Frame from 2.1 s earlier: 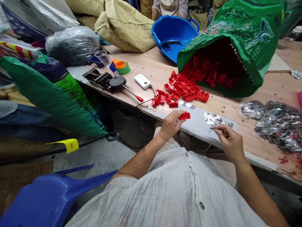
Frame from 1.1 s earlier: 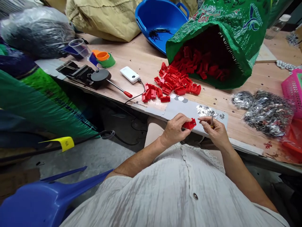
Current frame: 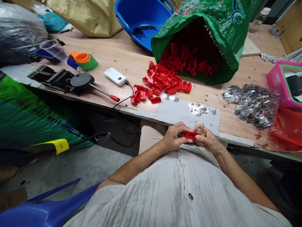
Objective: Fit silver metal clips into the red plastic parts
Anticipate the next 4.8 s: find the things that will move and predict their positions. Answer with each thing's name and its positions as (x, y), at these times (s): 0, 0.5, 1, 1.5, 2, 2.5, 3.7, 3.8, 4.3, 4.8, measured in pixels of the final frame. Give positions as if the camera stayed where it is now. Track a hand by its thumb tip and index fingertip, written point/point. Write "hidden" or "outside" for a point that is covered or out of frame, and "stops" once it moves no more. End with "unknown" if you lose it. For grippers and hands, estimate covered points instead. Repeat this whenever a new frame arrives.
red plastic housing: (190, 135) (183, 124) (180, 121) (180, 121) (183, 119) (183, 122) (181, 119) (183, 120) (183, 119) (181, 117)
small yellow-handled screwdriver: (202, 132) (208, 112) hidden hidden hidden hidden hidden hidden hidden (193, 121)
left hand: (193, 142)/(193, 132) (184, 128)/(183, 119) (181, 123)/(181, 115) (181, 122)/(181, 114) (182, 119)/(182, 110) (184, 122)/(184, 113) (187, 126)/(188, 117) (187, 126)/(189, 117) (187, 125)/(190, 118) (184, 123)/(185, 116)
right hand: (195, 136)/(195, 131) (203, 112)/(201, 111) (198, 108)/(198, 109) (198, 108)/(198, 109) (192, 119)/(191, 119) (191, 123)/(189, 124) (192, 126)/(189, 123) (192, 126)/(188, 123) (192, 126)/(187, 124) (188, 122)/(189, 122)

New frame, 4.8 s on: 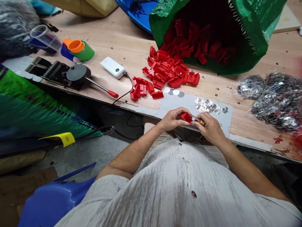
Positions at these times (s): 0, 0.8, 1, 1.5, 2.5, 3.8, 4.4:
red plastic housing: (186, 117) (187, 118) (187, 119) (187, 118) (188, 118) (191, 129) (193, 131)
left hand: (190, 125)/(191, 116) (191, 126)/(195, 114) (192, 126)/(195, 118) (192, 126)/(193, 118) (190, 125)/(193, 118) (188, 121)/(188, 125) (191, 125)/(191, 130)
right hand: (194, 122)/(195, 123) (202, 124)/(197, 121) (200, 127)/(195, 122) (198, 126)/(193, 122) (197, 125)/(193, 123) (197, 134)/(192, 122) (202, 132)/(194, 126)

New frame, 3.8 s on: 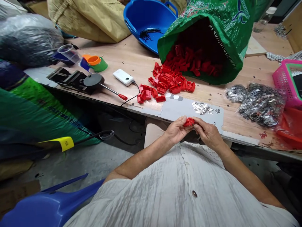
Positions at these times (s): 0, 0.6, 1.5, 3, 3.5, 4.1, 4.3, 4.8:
red plastic housing: (161, 99) (161, 99) (161, 99) (186, 118) (191, 124) (190, 127) stops
silver metal clip: hidden hidden hidden (199, 115) (194, 118) (193, 122) stops
left hand: (187, 116)/(187, 119) (190, 119)/(189, 123) (184, 121)/(184, 120) (192, 120)/(193, 113) (194, 126)/(198, 118) (191, 121)/(191, 121) stops
right hand: (195, 126)/(190, 118) (198, 125)/(192, 122) (219, 111)/(219, 113) (202, 117)/(202, 116) (198, 120)/(195, 119) (198, 124)/(193, 124) stops

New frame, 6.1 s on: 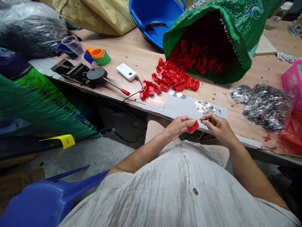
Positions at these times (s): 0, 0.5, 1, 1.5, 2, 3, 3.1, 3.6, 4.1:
red plastic housing: (193, 127) (194, 129) (195, 123) (194, 126) (196, 128) (192, 127) (192, 126) (187, 120) (189, 119)
small yellow-handled screwdriver: (210, 121) (207, 124) (210, 122) (208, 125) (209, 127) (207, 128) (209, 124) hidden hidden
left hand: (196, 121)/(196, 123) (199, 123)/(199, 123) (197, 127)/(198, 121) (200, 131)/(198, 124) (200, 133)/(198, 125) (195, 133)/(192, 125) (193, 131)/(191, 123) (189, 124)/(187, 117) (191, 122)/(192, 115)
right hand: (202, 122)/(200, 121) (198, 125)/(203, 126) (201, 121)/(204, 123) (199, 126)/(203, 124) (200, 128)/(202, 125) (198, 128)/(200, 124) (200, 123)/(201, 120) (208, 113)/(207, 113) (208, 113)/(211, 112)

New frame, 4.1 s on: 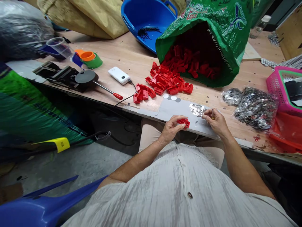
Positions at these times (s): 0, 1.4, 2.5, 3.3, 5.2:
red plastic housing: (184, 122) (193, 128) (189, 123) (188, 123) (177, 120)
left hand: (186, 125)/(187, 118) (195, 122)/(192, 124) (195, 130)/(194, 117) (194, 129)/(191, 117) (182, 122)/(182, 112)
right hand: (202, 116)/(205, 115) (196, 124)/(199, 124) (196, 124)/(200, 125) (195, 126)/(198, 125) (187, 122)/(186, 122)

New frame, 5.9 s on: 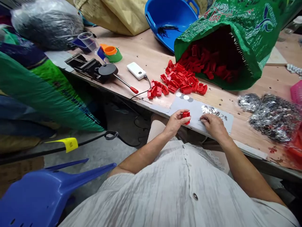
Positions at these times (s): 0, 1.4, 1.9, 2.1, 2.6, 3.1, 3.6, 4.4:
red plastic housing: (186, 117) (195, 121) (196, 124) (197, 126) (192, 119) stops
small yellow-handled screwdriver: hidden (210, 123) (211, 124) (211, 125) (209, 126) (205, 127) stops
left hand: (192, 118)/(189, 112) (202, 128)/(199, 119) (205, 133)/(198, 121) (205, 134)/(199, 123) (197, 126)/(197, 118) stops
right hand: (203, 120)/(200, 120) (200, 123)/(203, 121) (203, 125)/(205, 125) (202, 126)/(205, 126) (204, 126)/(201, 122) (201, 126)/(198, 125) stops

